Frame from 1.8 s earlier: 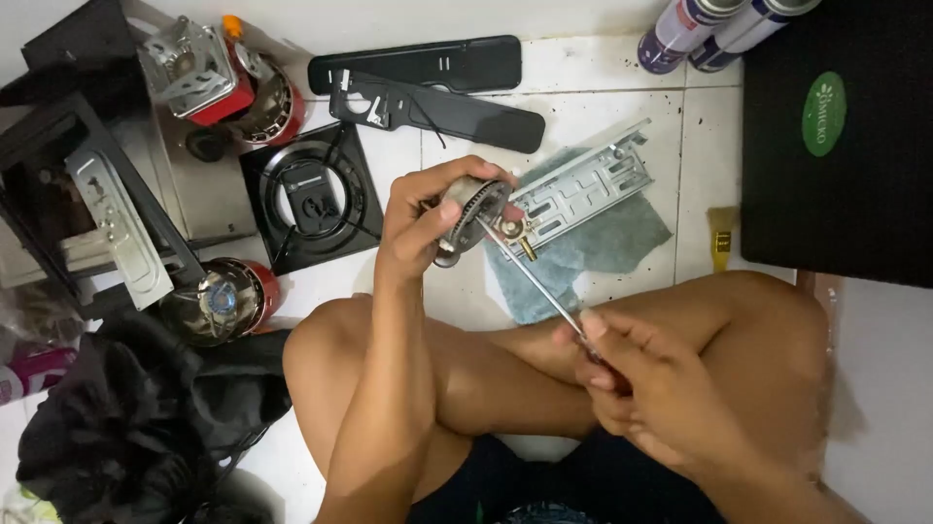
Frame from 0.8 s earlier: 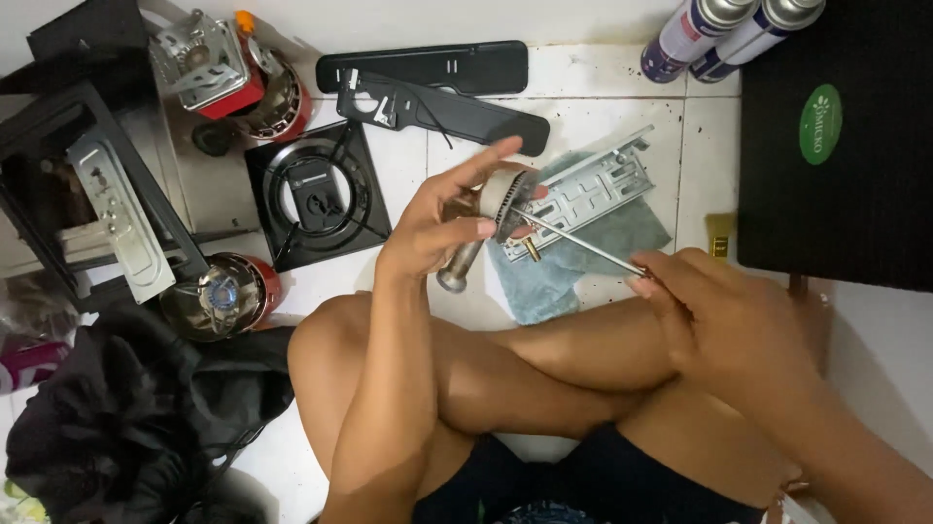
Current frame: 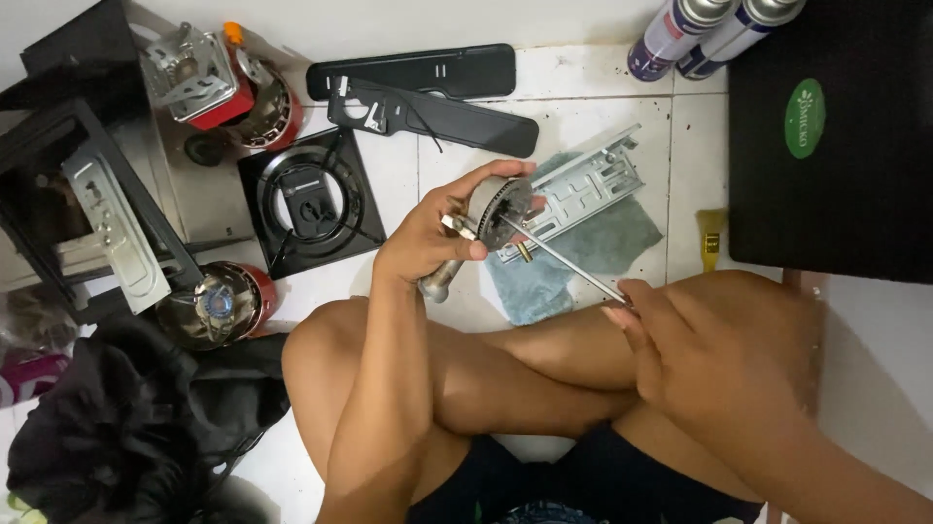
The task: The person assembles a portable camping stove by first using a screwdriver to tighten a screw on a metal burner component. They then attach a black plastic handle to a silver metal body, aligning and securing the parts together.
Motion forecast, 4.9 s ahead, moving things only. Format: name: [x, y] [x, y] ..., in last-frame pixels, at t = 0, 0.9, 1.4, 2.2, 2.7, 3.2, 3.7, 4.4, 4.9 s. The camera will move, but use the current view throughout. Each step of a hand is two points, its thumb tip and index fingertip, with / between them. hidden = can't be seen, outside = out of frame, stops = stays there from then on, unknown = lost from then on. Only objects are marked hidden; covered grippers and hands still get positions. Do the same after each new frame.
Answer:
red-handled screwdriver: [606, 290] [607, 281] [612, 266] [612, 272] [613, 280] [621, 279] [617, 253] [610, 263] [618, 262]
left hand: [490, 262]/[518, 167] [515, 260]/[525, 173] [505, 249]/[518, 159] [523, 260]/[534, 180] [501, 255]/[518, 166] [518, 264]/[532, 170] [511, 251]/[521, 160] [522, 250]/[527, 169] [521, 250]/[528, 164]
right hand: [622, 312]/[628, 282] [626, 281]/[612, 310] [639, 306]/[640, 271] [632, 281]/[618, 302] [629, 290]/[656, 280] [638, 298]/[644, 302] [649, 288]/[660, 261] [627, 262]/[616, 289] [634, 290]/[646, 259]

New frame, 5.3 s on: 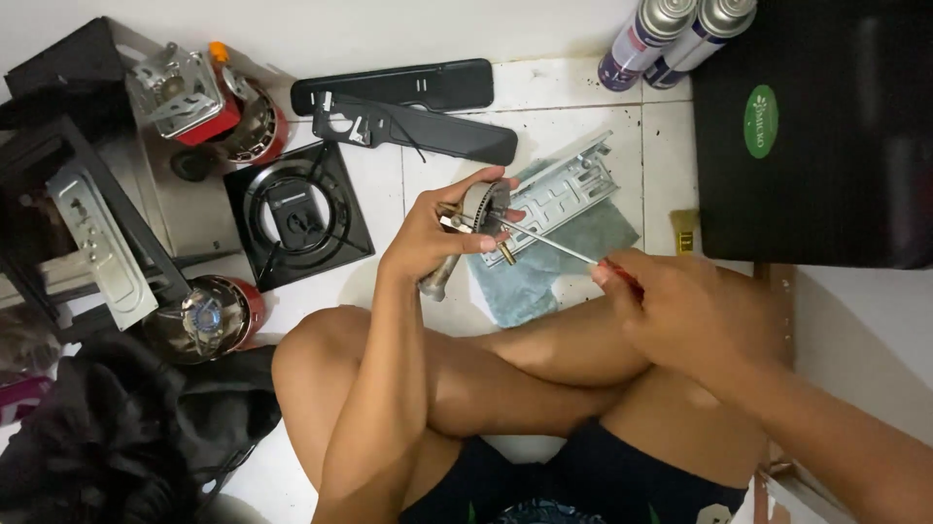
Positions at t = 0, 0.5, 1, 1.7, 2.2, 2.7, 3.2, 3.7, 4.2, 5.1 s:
round metal burner head with tube: [481, 211] [485, 215] [464, 200] [480, 211] [477, 210] [480, 209] [483, 214] [481, 215] [449, 181] [518, 222]
red-handled screwdriver: [586, 259] [591, 260] [576, 254] [588, 253] [590, 256] [589, 260] [590, 262] [591, 263] [553, 285] [520, 297]
left hand: [491, 254]/[499, 173] [503, 255]/[504, 178] [486, 236]/[481, 159] [502, 250]/[497, 172] [498, 252]/[498, 167] [491, 254]/[500, 164] [503, 252]/[505, 172] [504, 257]/[505, 173] [476, 214]/[456, 129] [552, 295]/[536, 182]
right hand: [611, 274]/[608, 276] [615, 267]/[596, 261] [587, 274]/[600, 248] [606, 263]/[592, 256] [605, 281]/[624, 245] [628, 294]/[629, 268] [614, 281]/[613, 288] [596, 283]/[602, 305] [585, 296]/[574, 285] [530, 239]/[534, 195]

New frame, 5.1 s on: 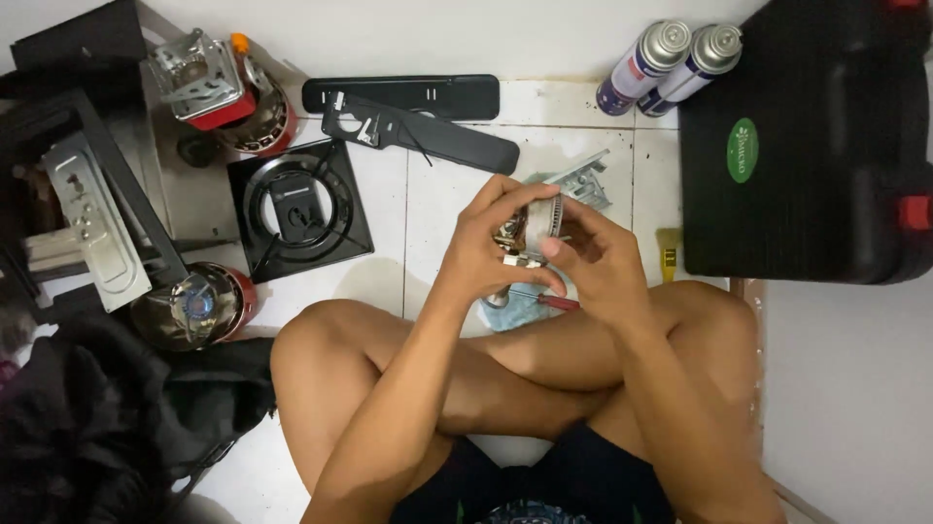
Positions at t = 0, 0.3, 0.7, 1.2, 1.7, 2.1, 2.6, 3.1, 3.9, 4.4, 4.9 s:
round metal burner head with tube: [535, 227] [537, 228] [535, 228] [524, 225] [519, 232] [535, 234] [592, 235] [575, 245] [560, 225] [508, 240] [500, 226]
left hand: [567, 295]/[557, 189] [571, 292]/[556, 190] [564, 290]/[551, 195] [550, 254]/[538, 192] [462, 245]/[514, 240] [541, 288]/[542, 208] [560, 273]/[566, 214] [542, 271]/[536, 229] [546, 271]/[535, 187] [505, 269]/[528, 187] [498, 238]/[519, 169]
right hand: [544, 244]/[547, 204] [539, 249]/[549, 205] [533, 247]/[546, 208] [512, 242]/[555, 190] [510, 267]/[544, 186] [519, 276]/[559, 186] [578, 266]/[611, 195] [566, 290]/[613, 205] [564, 251]/[597, 191] [572, 250]/[581, 226] [549, 253]/[553, 231]

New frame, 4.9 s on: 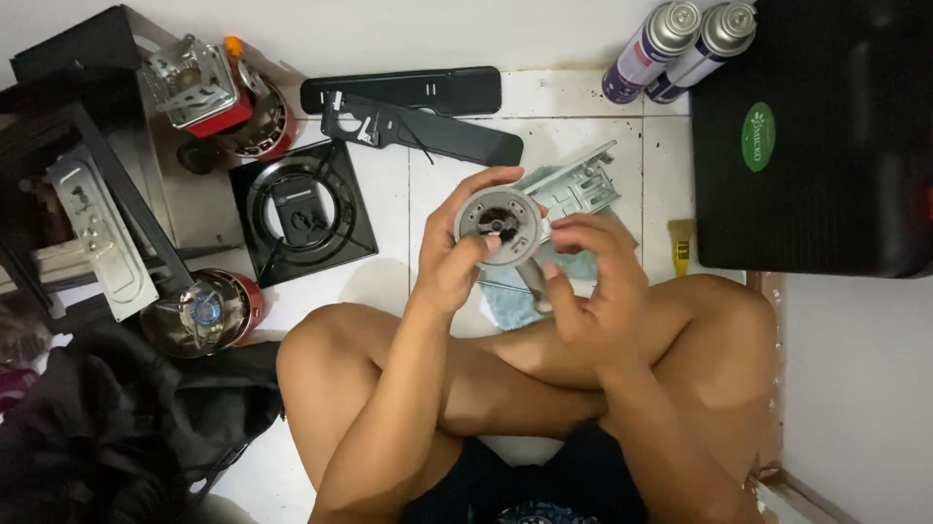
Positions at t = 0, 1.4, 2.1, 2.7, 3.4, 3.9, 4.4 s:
round metal burner head with tube: [499, 230] [491, 233] [541, 218] [524, 229] [375, 195] [398, 202] [402, 201]
left hand: [496, 243]/[517, 171] [432, 184]/[511, 190] [498, 203]/[506, 200] [483, 228]/[483, 219] [379, 198]/[374, 202] [385, 212]/[378, 211] [391, 203]/[377, 205]
right hand: [550, 257]/[553, 234] [516, 290]/[534, 224] [557, 279]/[522, 276] [497, 288]/[515, 269] [532, 306]/[522, 294] [512, 312]/[509, 302] [513, 310]/[513, 300]

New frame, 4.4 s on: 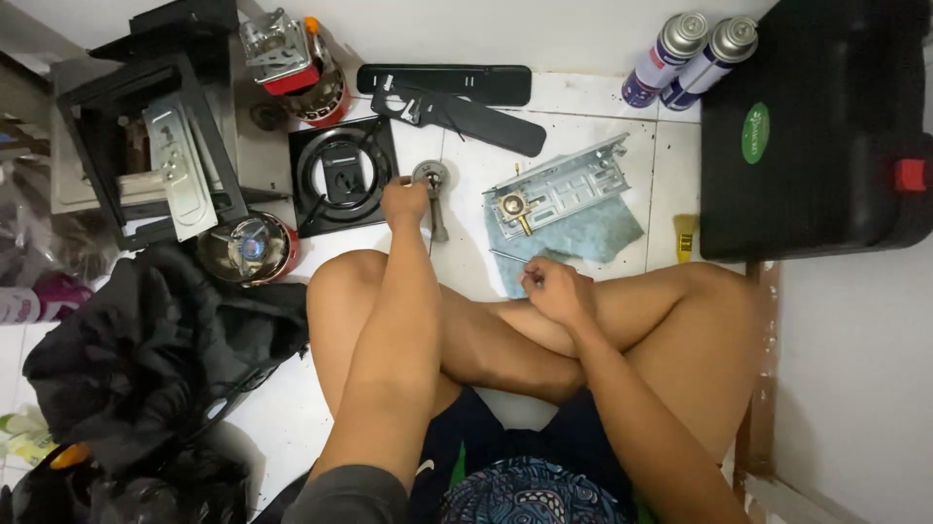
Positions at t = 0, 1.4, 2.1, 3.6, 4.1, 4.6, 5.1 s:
left hand: [423, 181]/[409, 183] [392, 299]/[350, 256] [373, 300]/[339, 263] [399, 308]/[356, 266] [382, 271]/[338, 233] [406, 177]/[397, 143] [390, 109]/[404, 82]
right hand: [527, 281]/[527, 274] [687, 278]/[706, 263] [697, 275]/[713, 260] [694, 279]/[707, 263] [692, 278]/[703, 267] [690, 270]/[699, 264] [700, 261]/[703, 256]

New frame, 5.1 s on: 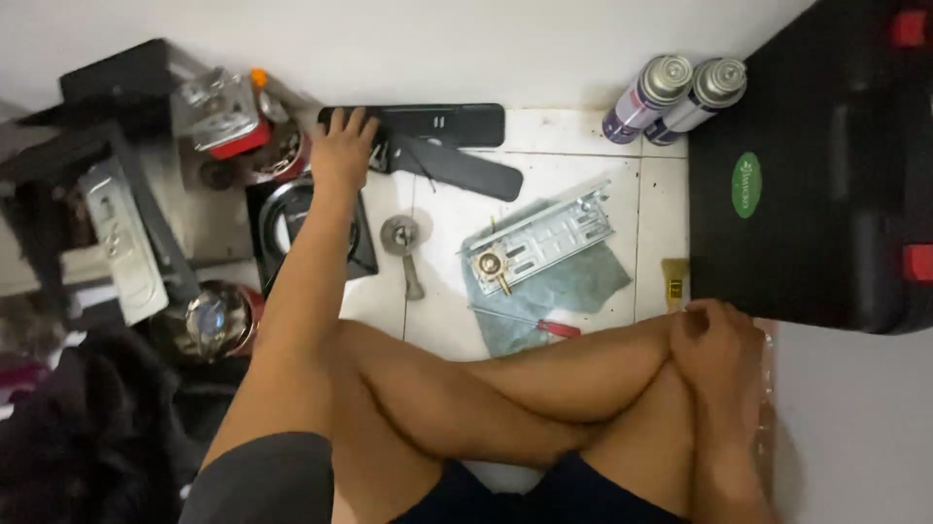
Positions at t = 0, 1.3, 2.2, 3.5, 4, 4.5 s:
long black stove panel with metal lever and wire: [434, 162] [476, 170] [437, 168] [419, 169] [415, 170] [404, 168]
left hand: [356, 148]/[369, 120] [420, 301]/[379, 229] [414, 286]/[369, 230] [423, 282]/[366, 235] stops
right hand: [690, 317]/[693, 312] [558, 316]/[563, 302] [517, 328]/[517, 317] stops

